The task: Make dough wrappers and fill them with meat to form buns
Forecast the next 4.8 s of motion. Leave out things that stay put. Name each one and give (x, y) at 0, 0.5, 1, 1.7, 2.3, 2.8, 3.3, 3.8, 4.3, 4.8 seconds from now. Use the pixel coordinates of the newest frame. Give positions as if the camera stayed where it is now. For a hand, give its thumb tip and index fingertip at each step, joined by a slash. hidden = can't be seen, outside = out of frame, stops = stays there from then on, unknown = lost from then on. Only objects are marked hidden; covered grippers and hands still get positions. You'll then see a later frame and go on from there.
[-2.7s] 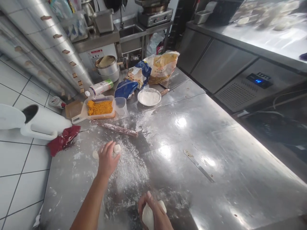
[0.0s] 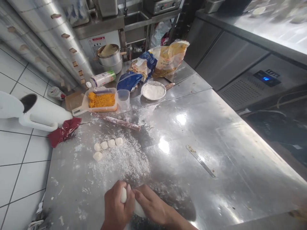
white dough log: (136, 204) (155, 209) (146, 197) (141, 200) (157, 203) (150, 198) (146, 196) (153, 194) (159, 192) (164, 189)
small dough piece: hidden hidden hidden hidden hidden hidden hidden (112, 174) (121, 149) (120, 150)
left hand: (126, 183)/(126, 185) (106, 157)/(104, 149) (137, 196)/(132, 177) (142, 192)/(143, 189) (112, 158)/(110, 149) (150, 208)/(147, 185) (144, 190)/(143, 183) (120, 172)/(117, 169) (122, 151)/(121, 145) (159, 202)/(149, 182)

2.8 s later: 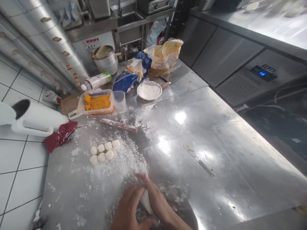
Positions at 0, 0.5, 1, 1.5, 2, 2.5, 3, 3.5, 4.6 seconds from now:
white dough log: (146, 201) (141, 201) (149, 198) (155, 195) (159, 192) (138, 216) (134, 224) outside (67, 208)
small dough piece: hidden hidden (108, 177) (118, 152) stops
small dough piece: hidden hidden hidden hidden hidden hidden hidden (81, 201) (60, 183)
left hand: (147, 212)/(143, 188) (139, 194)/(139, 187) (116, 175)/(114, 172) (118, 153)/(117, 147) (156, 205)/(146, 184) (132, 215)/(130, 200) (135, 213)/(137, 208) (84, 197)/(86, 191) (67, 208)/(70, 197)
right hand: (147, 173)/(136, 177) (137, 182)/(138, 203) (150, 191)/(153, 219) (146, 187)/(147, 189) (161, 171)/(152, 179) (144, 202)/(139, 210) (134, 203)/(138, 223) outside (99, 191)/(104, 189)

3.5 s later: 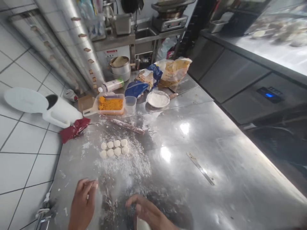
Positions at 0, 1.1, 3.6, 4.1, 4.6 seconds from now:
white dough log: (142, 224) (69, 187) hidden hidden hidden
small dough piece: (94, 186) (76, 168) hidden hidden hidden
left hand: (96, 183)/(97, 179) (81, 189)/(83, 182) (153, 112)/(156, 112) (174, 101)/(171, 100) (147, 103)/(144, 103)
right hand: (138, 204)/(129, 216) (111, 179)/(112, 180) unknown

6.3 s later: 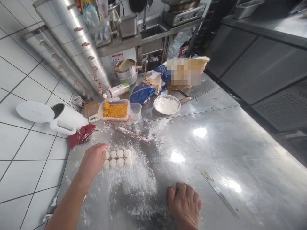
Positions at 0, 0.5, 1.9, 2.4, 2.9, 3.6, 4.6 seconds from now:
left hand: (104, 150)/(108, 149) (100, 155)/(104, 155) (105, 158)/(112, 153) (175, 111)/(173, 109) (172, 105)/(171, 105) (113, 149)/(117, 150) (89, 158)/(92, 157)

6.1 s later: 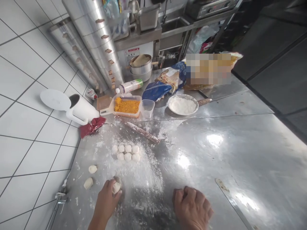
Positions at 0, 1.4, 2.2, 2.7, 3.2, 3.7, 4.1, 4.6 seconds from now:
small dough piece: (116, 187) (138, 199) (148, 187) stops
small dough piece: (120, 157) (120, 157) (121, 192) (121, 194) (122, 195) (157, 205) stops
small dough piece: (128, 157) (128, 157) (128, 157) (128, 157) (128, 157) (124, 162) (117, 193) hidden
left hand: (116, 191)/(118, 182) (134, 193)/(131, 182) (122, 194)/(124, 185) (132, 183)/(124, 169) (122, 193)/(120, 192) (126, 164)/(123, 156) (117, 194)/(119, 184) (128, 185)/(123, 170)

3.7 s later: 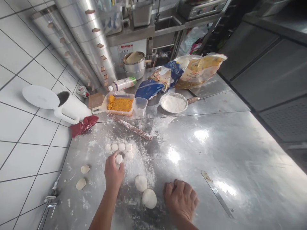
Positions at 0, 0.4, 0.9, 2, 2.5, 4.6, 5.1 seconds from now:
small dough piece: (118, 159) (111, 190) hidden (142, 191) (142, 191) hidden hidden
small dough piece: (129, 155) (129, 155) (129, 155) (119, 176) hidden hidden hidden
left hand: (120, 161)/(117, 153) (111, 191)/(113, 181) (122, 182)/(117, 168) (119, 177)/(120, 170) (123, 181)/(118, 167) unknown

